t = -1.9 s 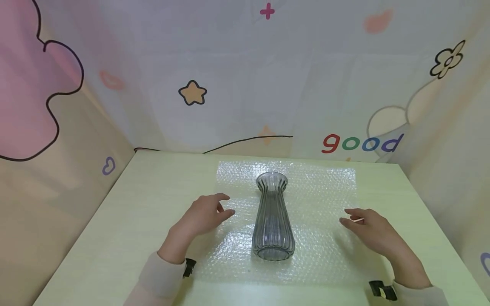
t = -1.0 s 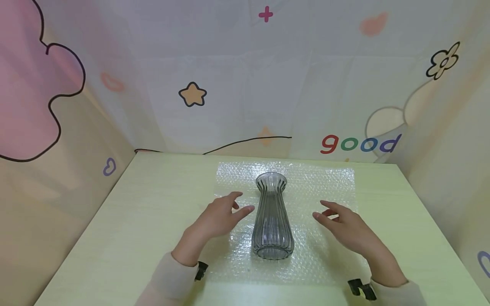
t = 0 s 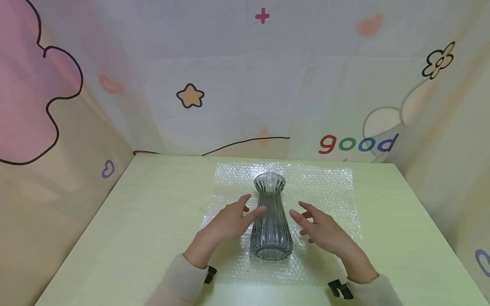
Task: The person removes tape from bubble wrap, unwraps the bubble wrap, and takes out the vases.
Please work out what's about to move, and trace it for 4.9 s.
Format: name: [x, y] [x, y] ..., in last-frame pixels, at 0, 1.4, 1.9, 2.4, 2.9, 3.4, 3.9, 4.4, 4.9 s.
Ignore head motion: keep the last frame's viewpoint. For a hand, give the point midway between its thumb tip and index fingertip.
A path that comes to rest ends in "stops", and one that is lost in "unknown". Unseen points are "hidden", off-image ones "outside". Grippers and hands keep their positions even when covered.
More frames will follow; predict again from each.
left hand: [259, 197] [266, 201] [267, 200] [266, 200] [267, 199] [268, 199] [271, 197] stops
right hand: [293, 205] [281, 204] [280, 202] [279, 202] [279, 203] [280, 202] [281, 201] stops

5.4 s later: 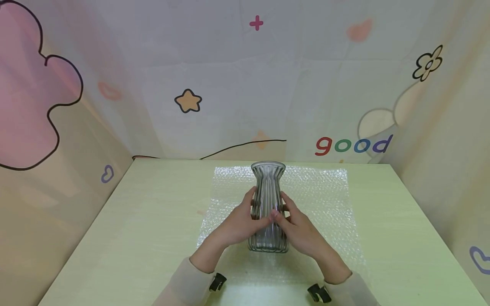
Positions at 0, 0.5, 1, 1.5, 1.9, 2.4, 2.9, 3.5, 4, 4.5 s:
ribbed gray glass vase: [268, 208] [268, 208] [267, 209] [267, 207] [268, 206] [269, 204] [268, 202] [266, 200] [261, 197] [257, 194]
left hand: [267, 196] [266, 197] [266, 197] [267, 196] [267, 196] [266, 198] [265, 198] [264, 196] [261, 194] [256, 192]
right hand: [275, 197] [275, 197] [275, 198] [274, 197] [275, 198] [274, 199] [274, 199] [272, 198] [268, 195] [263, 192]

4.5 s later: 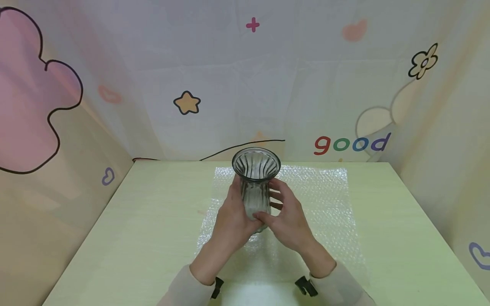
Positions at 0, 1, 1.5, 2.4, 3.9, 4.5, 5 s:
ribbed gray glass vase: [256, 194] [244, 186] [237, 184] [221, 180] [200, 175] [194, 173] [190, 171]
left hand: [255, 192] [245, 182] [240, 180] [225, 178] [206, 173] [201, 171] [196, 170]
right hand: [262, 192] [252, 184] [247, 181] [231, 179] [213, 172] [208, 170] [205, 167]

